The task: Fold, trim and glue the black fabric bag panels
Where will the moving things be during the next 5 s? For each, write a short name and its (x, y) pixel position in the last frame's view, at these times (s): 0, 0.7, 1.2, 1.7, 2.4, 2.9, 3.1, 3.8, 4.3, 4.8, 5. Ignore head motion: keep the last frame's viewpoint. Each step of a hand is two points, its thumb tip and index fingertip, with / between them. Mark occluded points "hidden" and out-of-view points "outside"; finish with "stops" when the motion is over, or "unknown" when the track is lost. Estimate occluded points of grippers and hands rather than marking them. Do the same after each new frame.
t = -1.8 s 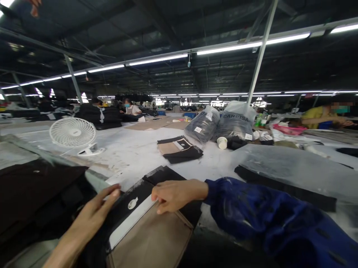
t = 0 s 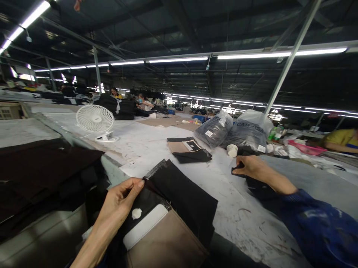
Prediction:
black bag panel with tan pocket: (162, 232) (152, 244) (143, 253) (140, 255) (132, 258) (128, 258) (128, 259) (132, 257) (130, 259) (132, 258) (134, 258)
narrow black fabric strip: (257, 182) (231, 159) (146, 217) (151, 214) (149, 226) (140, 231) (145, 229) (152, 227) (151, 227) (150, 227) (154, 227)
left hand: (146, 181)/(144, 191) (140, 182)/(137, 199) (140, 184)/(143, 201) (130, 181)/(148, 192) (139, 192)/(138, 203) (119, 186)/(136, 198) (120, 184)/(138, 199) (125, 187)/(136, 204) (126, 187)/(128, 212) (141, 196)/(141, 205) (143, 198)/(143, 206)
right hand: (234, 171)/(237, 168) (234, 147)/(235, 145) (151, 198)/(157, 203) (150, 187)/(157, 193) (154, 205)/(141, 200) (151, 210)/(139, 206) (154, 206)/(139, 205) (158, 203)/(139, 207) (158, 201)/(140, 207) (150, 195)/(146, 206) (150, 188)/(152, 194)

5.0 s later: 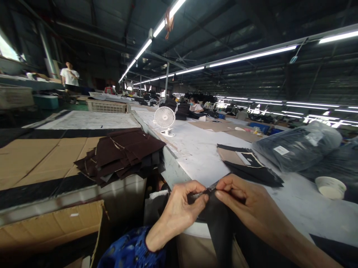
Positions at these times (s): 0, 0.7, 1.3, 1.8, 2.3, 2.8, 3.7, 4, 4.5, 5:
black bag panel with tan pocket: (200, 244) (208, 250) (206, 249) (209, 247) (211, 249) (236, 172) (218, 169) (213, 164) (216, 165) (217, 164)
narrow black fabric strip: (219, 229) (222, 236) (222, 235) (228, 233) (224, 238) (227, 157) (208, 157) stops
left hand: (209, 196)/(207, 203) (208, 200)/(207, 209) (206, 197)/(210, 204) (203, 184)/(212, 200) (220, 214)/(207, 217) (204, 139)/(205, 142) (237, 203)/(240, 203) (232, 191)/(235, 191) (237, 197)/(241, 193) (236, 192)/(237, 196)
right hand: (218, 190)/(218, 196) (221, 192)/(215, 182) (219, 192)/(224, 201) (223, 191)/(224, 198) (221, 200)/(224, 210) (300, 159)/(288, 144) (254, 176)/(249, 168) (248, 179)/(241, 176) (250, 196)/(238, 196) (249, 200)/(246, 200)

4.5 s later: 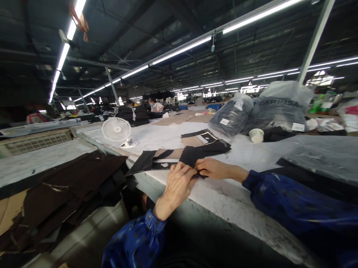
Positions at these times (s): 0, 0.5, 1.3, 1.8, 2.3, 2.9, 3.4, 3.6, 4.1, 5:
right hand: (203, 172)/(196, 176) (203, 175)/(202, 176) (206, 174)/(206, 175) (201, 174)/(203, 175) (201, 176)/(202, 174) (208, 176)/(208, 175) (208, 180)/(207, 175) (207, 179)/(207, 176) (197, 179)/(206, 177) (191, 179)/(193, 177)

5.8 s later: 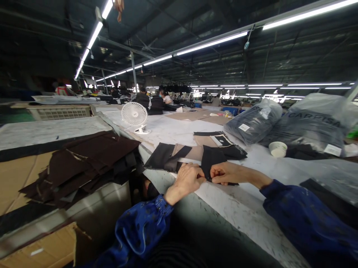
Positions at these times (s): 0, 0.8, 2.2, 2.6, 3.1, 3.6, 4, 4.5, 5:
black bag panel with tan pocket: (190, 157) (191, 158) (192, 157) (193, 157) (198, 158) (202, 158) (200, 157) stops
narrow black fabric strip: (182, 153) (182, 154) (180, 156) (180, 155) (183, 150) (188, 149) (186, 150) stops
left hand: (204, 179)/(204, 180) (204, 176)/(201, 177) (198, 175)/(196, 177) (198, 175)/(195, 177) (205, 176)/(203, 178) (198, 174)/(197, 171) (195, 173)/(193, 175) stops
right hand: (213, 183)/(214, 181) (206, 179)/(213, 180) (206, 180)/(211, 177) (201, 178)/(211, 177) (214, 176)/(215, 176) (210, 181)/(214, 178) (206, 179)/(214, 177) (203, 178)/(214, 177) (197, 174)/(212, 178)

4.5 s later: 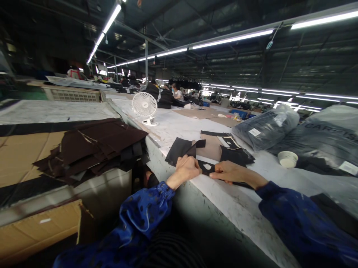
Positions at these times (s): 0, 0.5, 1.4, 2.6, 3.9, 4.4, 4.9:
black bag panel with tan pocket: (209, 155) (209, 154) (219, 157) stops
narrow black fabric strip: (196, 147) (195, 146) (204, 149) stops
left hand: (202, 170)/(198, 171) (201, 170)/(199, 172) (204, 176)/(203, 173) (205, 172)/(204, 174) (201, 169)/(197, 171) (194, 169)/(193, 171) (195, 171)/(194, 171)
right hand: (210, 176)/(221, 177) (204, 172)/(219, 177) (214, 179)/(220, 178) (209, 174)/(210, 170) (199, 177)/(206, 173) (197, 175)/(207, 173) (208, 158)/(218, 164)

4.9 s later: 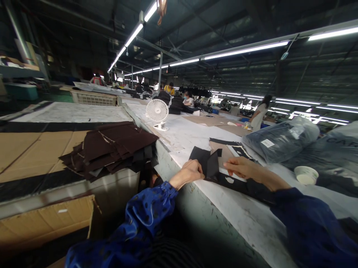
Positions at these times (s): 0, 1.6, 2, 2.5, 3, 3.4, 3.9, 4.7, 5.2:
black bag panel with tan pocket: (229, 165) (228, 163) (229, 163) (231, 165) (230, 165) (228, 164) (229, 163) (236, 170) (227, 168)
narrow black fabric strip: (214, 158) (214, 158) (215, 158) (216, 159) (214, 159) (213, 160) (214, 158) (217, 162) (203, 159)
left hand: (203, 177)/(203, 178) (200, 177)/(196, 175) (199, 175)/(196, 175) (199, 174)/(195, 175) (199, 174)/(194, 174) (200, 173)/(196, 173) (199, 173)/(195, 170) (199, 194)/(202, 182) (189, 155)/(188, 159)

